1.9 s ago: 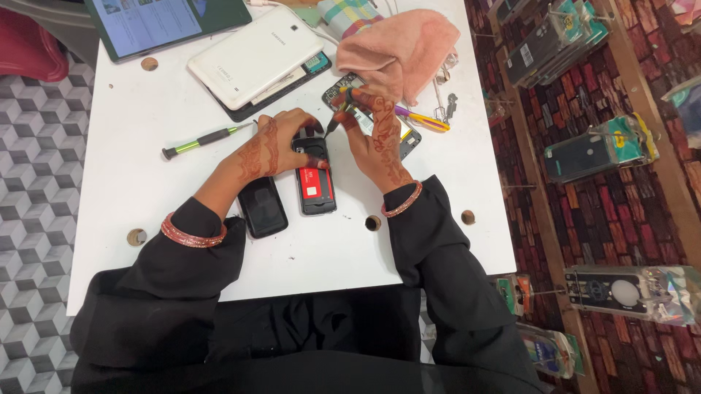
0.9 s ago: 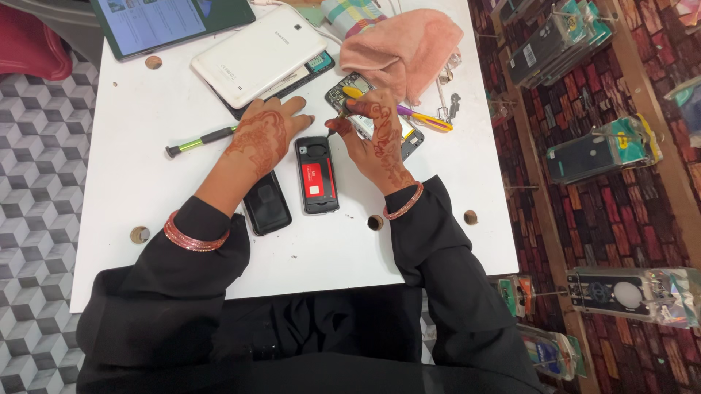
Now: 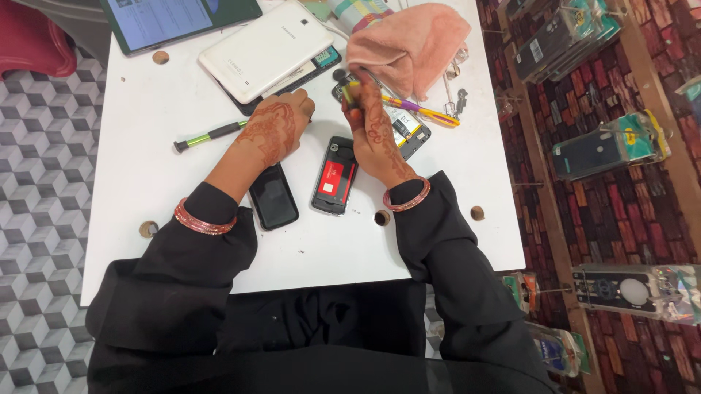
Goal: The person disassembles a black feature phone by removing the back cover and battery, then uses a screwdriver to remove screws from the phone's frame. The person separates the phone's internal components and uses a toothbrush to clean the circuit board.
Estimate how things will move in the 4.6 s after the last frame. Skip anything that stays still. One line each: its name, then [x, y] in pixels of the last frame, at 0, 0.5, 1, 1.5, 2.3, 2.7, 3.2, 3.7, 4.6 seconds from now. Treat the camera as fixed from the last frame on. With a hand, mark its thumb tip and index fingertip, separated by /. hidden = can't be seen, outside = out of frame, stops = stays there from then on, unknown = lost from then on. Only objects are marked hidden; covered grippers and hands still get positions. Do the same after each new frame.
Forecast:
black feature phone with red inner label: [335, 175] [334, 170] [331, 161] [330, 161] [329, 152] [323, 153] [323, 152] [323, 152] [324, 146]
green and black precision screwdriver: [346, 94] [356, 132] [366, 135] [363, 137] [359, 136] [348, 125] [365, 130] [367, 131] [374, 115]
left hand: [294, 125]/[305, 115] [303, 126]/[303, 120] [301, 125]/[303, 115] [303, 127]/[305, 117] [299, 128]/[303, 115] [303, 114]/[310, 100] [330, 124]/[314, 98] [332, 128]/[319, 110] [332, 159]/[324, 120]
right hand: [355, 111]/[355, 68] [345, 143]/[339, 120] [359, 141]/[357, 135] [356, 145]/[349, 135] [345, 145]/[333, 124] [347, 131]/[335, 111] [354, 127]/[342, 115] [354, 122]/[349, 113] [377, 118]/[363, 96]

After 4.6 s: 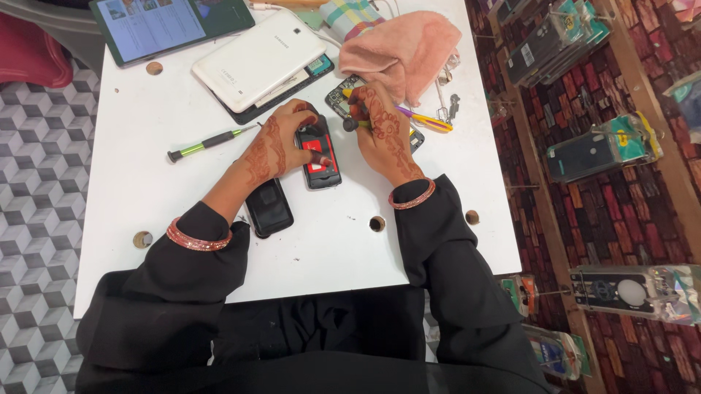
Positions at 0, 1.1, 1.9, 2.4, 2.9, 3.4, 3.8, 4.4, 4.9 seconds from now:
black feature phone with red inner label: [317, 152] [318, 154] [316, 156] [310, 149] [314, 148] [311, 145] [304, 128] stops
green and black precision screwdriver: [365, 121] [358, 127] [360, 151] [371, 134] stops
left hand: [324, 165]/[316, 127] [326, 166]/[318, 128] [317, 157]/[292, 108] [317, 188]/[330, 145] [340, 172]/[327, 131] [340, 165]/[322, 125] [334, 146]/[309, 113] [337, 150]/[312, 113] [337, 151]/[312, 115]
right hand: [368, 124]/[354, 102] [359, 129]/[345, 112] [344, 165]/[329, 156] [371, 132]/[353, 121] [361, 134]/[348, 123] [361, 135]/[351, 126] [361, 132]/[351, 120] [352, 138]/[344, 129] [354, 142]/[343, 130]

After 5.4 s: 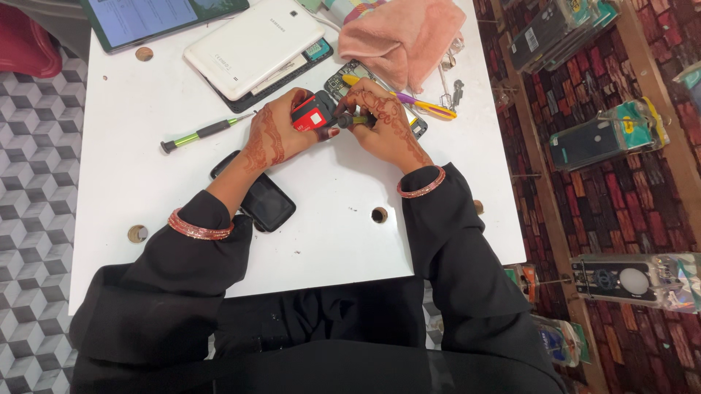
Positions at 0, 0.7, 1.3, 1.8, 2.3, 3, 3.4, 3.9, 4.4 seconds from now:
black feature phone with red inner label: [303, 117] [306, 120] [303, 131] stops
green and black precision screwdriver: [365, 118] [377, 109] [388, 91] [357, 102] [356, 105] stops
left hand: [337, 137]/[310, 101] [337, 141]/[314, 109] [329, 151]/[316, 114] [319, 146]/[319, 113] [322, 145]/[320, 112] [314, 147]/[320, 110] [324, 146]/[318, 112] [318, 145]/[319, 111] [319, 145]/[320, 111]
right hand: [352, 126]/[342, 115] [370, 118]/[358, 96] [378, 77]/[379, 74] [357, 97]/[353, 96] [356, 103]/[355, 98] [355, 108]/[370, 93] [337, 121]/[372, 98] [338, 120]/[368, 102] [340, 119]/[370, 94]

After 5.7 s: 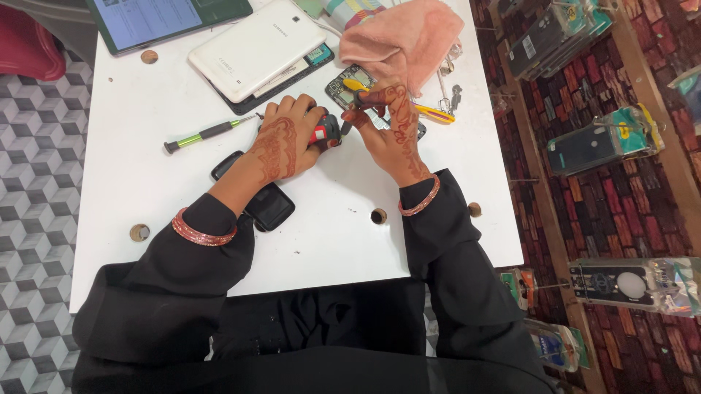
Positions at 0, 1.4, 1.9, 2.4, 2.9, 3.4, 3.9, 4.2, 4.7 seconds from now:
black feature phone with red inner label: [303, 131] [298, 130] [301, 128] [303, 127] [314, 139] [313, 139] [314, 143] [319, 149] [316, 143]
green and black precision screwdriver: [353, 115] [347, 110] [360, 95] [372, 88] [364, 92] [366, 92] [362, 91] stops
left hand: [319, 150]/[322, 115] [315, 146]/[328, 115] [311, 148]/[332, 124] [316, 157]/[329, 129] [337, 179]/[333, 157] [342, 170]/[320, 117] [312, 182]/[323, 125] [296, 173]/[336, 137] [296, 165]/[303, 123]
right hand: [347, 113]/[367, 101] [326, 131]/[356, 91] [335, 112]/[377, 66] [349, 99]/[394, 64] [347, 103]/[385, 69] [346, 104]/[373, 71] [349, 103]/[371, 66] [350, 109]/[369, 60] [349, 114]/[368, 63]

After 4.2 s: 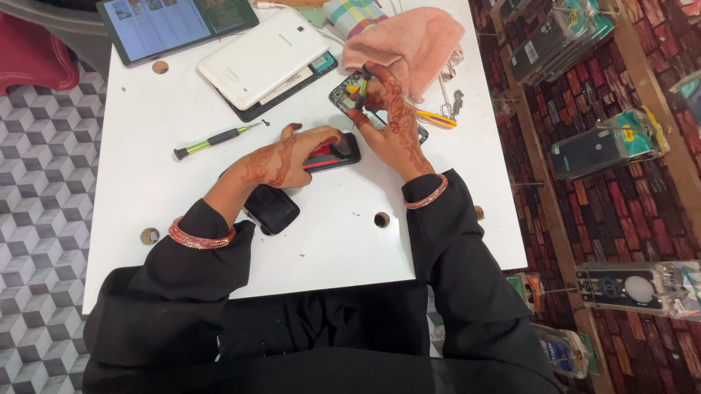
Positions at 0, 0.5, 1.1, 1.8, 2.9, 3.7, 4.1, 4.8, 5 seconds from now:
black phone back cover: [260, 196] [260, 196] [260, 196] [296, 191] [337, 146] [330, 143] [323, 153] stops
green and black precision screwdriver: [361, 94] [360, 96] [360, 96] [359, 126] hidden hidden hidden hidden hidden
left hand: [300, 177]/[339, 142] [300, 170]/[307, 128] [252, 193]/[262, 153] [273, 161]/[282, 155] [315, 132]/[310, 122] [326, 141]/[312, 107] [327, 146]/[316, 116] stops
right hand: [352, 114]/[370, 66] [351, 120]/[368, 69] [350, 118]/[366, 65] [347, 128]/[344, 111] [334, 142]/[336, 100] [333, 148]/[337, 100] [324, 157]/[328, 115] [338, 166]/[323, 115] [342, 157]/[327, 111]

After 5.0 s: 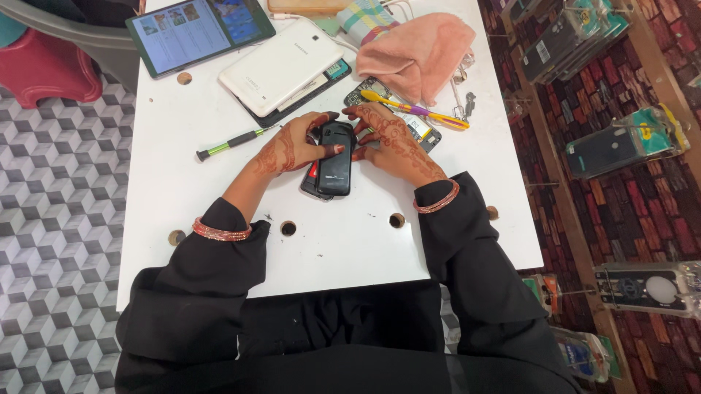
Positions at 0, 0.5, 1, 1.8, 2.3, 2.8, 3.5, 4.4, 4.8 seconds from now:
black feature phone with red inner label: [325, 164] [325, 165] [326, 165] [327, 166] [328, 159] [332, 133] [329, 135] [359, 105] [344, 108]
black phone back cover: [335, 159] [340, 162] [334, 163] [328, 164] [329, 157] [335, 132] [332, 133] [368, 110] [352, 114]
left hand: [340, 152]/[333, 115] [343, 162]/[327, 126] [339, 158]/[326, 129] [336, 166]/[322, 122] [323, 129]/[324, 119] [321, 102]/[326, 106] [319, 103]/[321, 105] [341, 133]/[341, 120] [322, 126]/[330, 107]
right hand: [356, 160]/[341, 114] [361, 148]/[345, 117] [354, 173]/[333, 136] [340, 206]/[325, 135] [335, 199]/[328, 120] [343, 143]/[353, 103] [338, 161]/[351, 103] [355, 131]/[374, 91] [380, 106]/[387, 92]

